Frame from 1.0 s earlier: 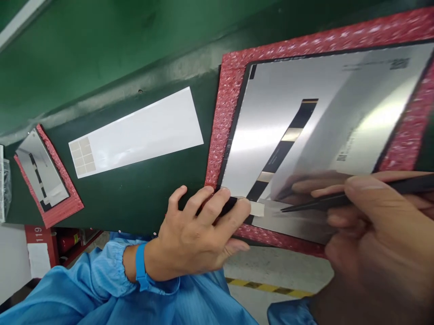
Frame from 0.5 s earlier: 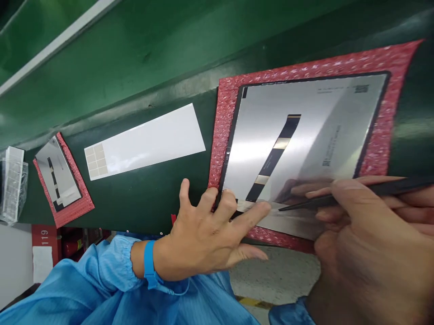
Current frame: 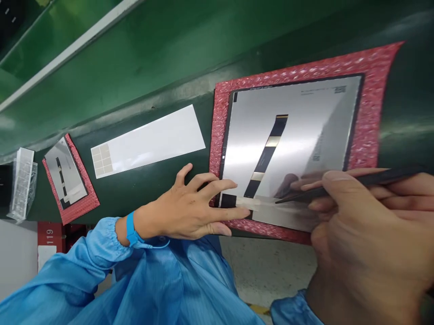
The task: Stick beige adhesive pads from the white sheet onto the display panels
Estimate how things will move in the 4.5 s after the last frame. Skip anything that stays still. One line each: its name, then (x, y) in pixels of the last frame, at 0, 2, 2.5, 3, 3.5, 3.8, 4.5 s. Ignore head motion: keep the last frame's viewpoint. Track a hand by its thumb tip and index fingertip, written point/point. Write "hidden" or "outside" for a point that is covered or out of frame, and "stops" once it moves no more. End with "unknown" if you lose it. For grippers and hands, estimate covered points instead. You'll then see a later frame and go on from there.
black tweezers: hidden hidden hidden (140, 179) (168, 148) (148, 160) (151, 161)
display panel on pink bubble wrap: (288, 152) (84, 206) (76, 196) (78, 201) (59, 200) stops
left hand: (235, 237)/(248, 212) (93, 214)/(113, 189) (78, 192)/(83, 189) (78, 200)/(75, 201) (138, 184)/(134, 173) (144, 186)/(140, 170) (144, 187)/(143, 170)

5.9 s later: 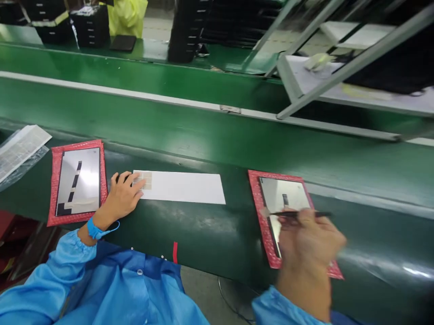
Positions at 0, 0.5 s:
black tweezers: (300, 214) (323, 241)
beige adhesive pad: (265, 212) (284, 234)
left hand: (139, 191)/(144, 183) (255, 251)/(253, 228)
right hand: (294, 205)/(301, 214) (311, 237)/(333, 246)

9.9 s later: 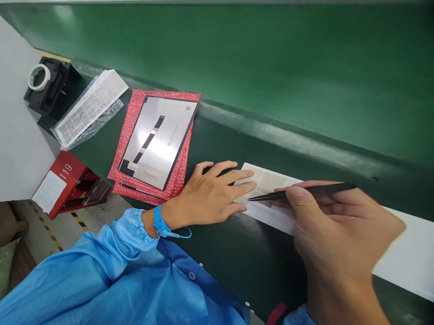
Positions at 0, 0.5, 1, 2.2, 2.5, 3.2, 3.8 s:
black tweezers: (302, 192) (301, 192) (302, 192) (295, 192) (295, 192) (425, 207) outside
beige adhesive pad: (247, 195) (247, 195) (247, 195) (247, 195) (240, 201) (322, 197) (402, 189)
left hand: (242, 204)/(252, 187) (241, 205)/(253, 188) (242, 205)/(254, 188) (242, 206)/(253, 189) (239, 207)/(251, 187) (232, 188)/(244, 178) (276, 226)/(291, 209)
right hand: (284, 187)/(291, 188) (284, 187)/(291, 187) (284, 187)/(293, 188) (278, 183)/(285, 186) (281, 184)/(287, 187) outside/(423, 208) outside

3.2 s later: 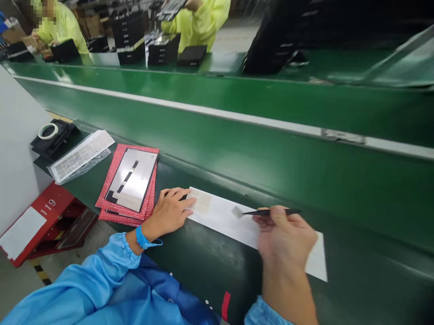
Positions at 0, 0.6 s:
black tweezers: (273, 212) (298, 200)
beige adhesive pad: (237, 212) (261, 203)
left hand: (191, 211)/(197, 203) (218, 234)/(223, 221)
right hand: (271, 203)/(276, 214) (302, 195)/(291, 195)

